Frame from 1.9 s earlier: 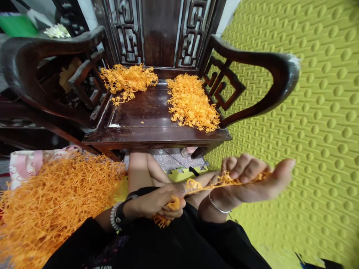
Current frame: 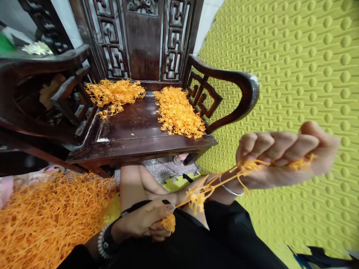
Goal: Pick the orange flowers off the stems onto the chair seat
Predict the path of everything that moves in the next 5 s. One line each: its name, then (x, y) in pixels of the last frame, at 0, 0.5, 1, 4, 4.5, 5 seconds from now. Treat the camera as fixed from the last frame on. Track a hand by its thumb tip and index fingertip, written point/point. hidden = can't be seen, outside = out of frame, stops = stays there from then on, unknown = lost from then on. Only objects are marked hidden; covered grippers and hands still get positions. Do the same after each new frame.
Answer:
orange flower stem: (194, 198) (150, 170) hidden (140, 158) (138, 161) (136, 157)
left hand: (169, 203)/(150, 224) (140, 174)/(125, 197) unknown
right hand: (316, 126)/(300, 159) (193, 83)/(193, 94) (184, 110)/(176, 106) (183, 103)/(183, 103) (157, 158)/(153, 157) (295, 72)/(248, 99)

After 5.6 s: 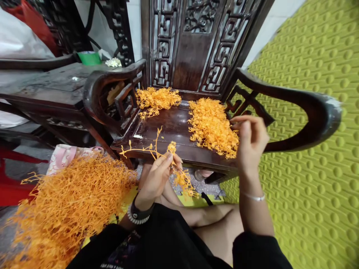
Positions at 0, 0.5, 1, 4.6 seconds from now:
orange flower stem: (165, 155) (174, 167) (170, 162) hidden
tangled bunch of orange flower stems: (157, 99) (157, 99) (157, 99) (152, 91)
left hand: (173, 154)/(178, 162) (187, 179)/(185, 199) (171, 147)/(176, 158) (155, 118)/(156, 112)
right hand: (243, 123)/(234, 118) (265, 140)/(258, 156) (191, 166)/(192, 169) (157, 84)/(156, 85)

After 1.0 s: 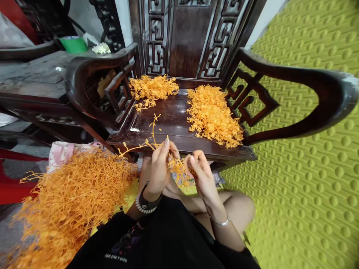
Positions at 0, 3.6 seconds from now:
tangled bunch of orange flower stems: (153, 88) (146, 80)
left hand: (168, 140)/(174, 151) (150, 110)/(151, 103)
right hand: (190, 158)/(191, 162) (152, 72)/(151, 74)

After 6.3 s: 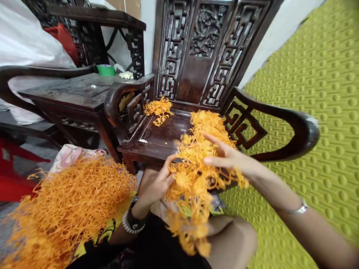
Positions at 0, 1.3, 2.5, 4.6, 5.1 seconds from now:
tangled bunch of orange flower stems: (195, 183) hidden (192, 213) (170, 72) (155, 105)
orange flower stem: hidden hidden hidden (118, 126) (122, 110)

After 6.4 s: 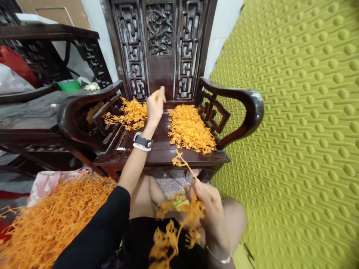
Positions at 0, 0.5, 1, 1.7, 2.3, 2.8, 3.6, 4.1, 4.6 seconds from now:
orange flower stem: (184, 213) (207, 181) (213, 175) (204, 180) (197, 196) (344, 266) (226, 183) (233, 191) (216, 178)
left hand: (161, 84)/(164, 99) (197, 117)/(194, 110) (189, 111)/(200, 112) (202, 173)/(207, 176) (203, 176)/(201, 172) (178, 151)/(175, 158) (222, 141)/(221, 135) (236, 167)/(221, 176) (220, 129)/(211, 143)
right hand: (198, 183)/(197, 209) (222, 171)/(214, 172) (226, 166)/(225, 168) (210, 175)/(203, 169) (215, 184)/(208, 192) outside/(354, 251) (239, 172)/(234, 163) (242, 180)/(251, 198) (233, 167)/(234, 187)

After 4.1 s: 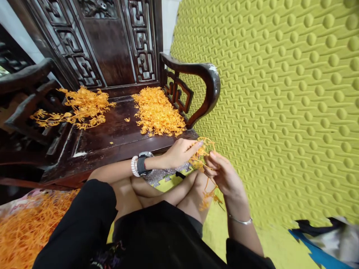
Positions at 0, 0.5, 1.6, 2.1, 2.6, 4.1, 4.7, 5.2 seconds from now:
orange flower stem: (204, 166) (189, 158) (190, 169) (198, 156) hidden (199, 172) (200, 154) (199, 157)
left hand: (204, 144)/(193, 155) (187, 109)/(181, 125) (197, 161)/(178, 169) (198, 157)/(192, 159) (165, 116)/(166, 119) (168, 88)/(167, 96) (185, 152)/(180, 134) (182, 145)/(184, 150)
right hand: (210, 154)/(218, 166) (201, 145)/(204, 163) (201, 158)/(198, 168) (207, 155)/(206, 165) unknown

